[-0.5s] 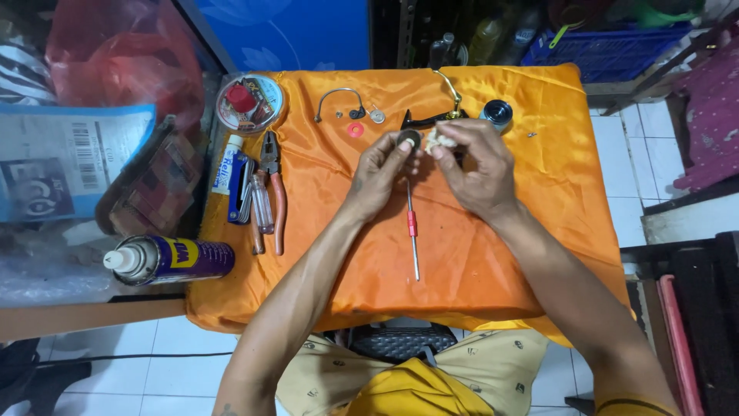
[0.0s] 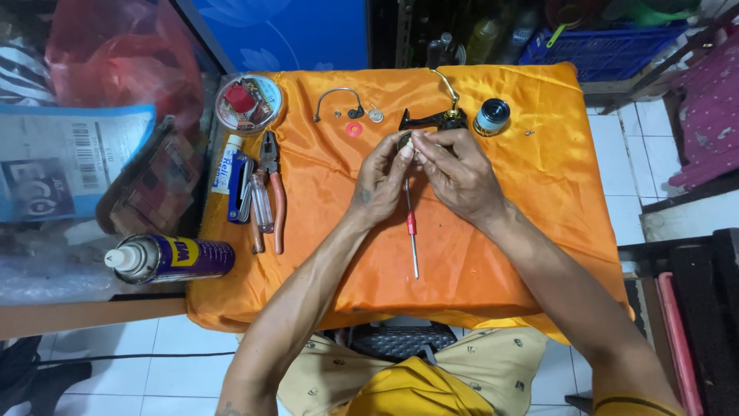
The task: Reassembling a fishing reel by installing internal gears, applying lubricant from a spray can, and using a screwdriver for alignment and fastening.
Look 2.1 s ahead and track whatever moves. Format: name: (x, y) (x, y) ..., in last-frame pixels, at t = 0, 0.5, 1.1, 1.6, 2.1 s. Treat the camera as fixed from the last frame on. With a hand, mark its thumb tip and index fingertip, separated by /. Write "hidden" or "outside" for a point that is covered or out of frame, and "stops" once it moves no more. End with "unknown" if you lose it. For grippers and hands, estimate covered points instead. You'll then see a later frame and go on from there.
small dark round reel gear: (406, 142) (408, 145) (410, 149) (412, 160) (414, 148)
crumpled off-white tissue wad: (421, 156) (416, 170) (427, 154) (429, 167) (427, 159)
left hand: (410, 148)/(422, 132) (409, 163)/(418, 166) (413, 153)/(416, 164) (416, 163)/(420, 174) (404, 155)/(414, 163)

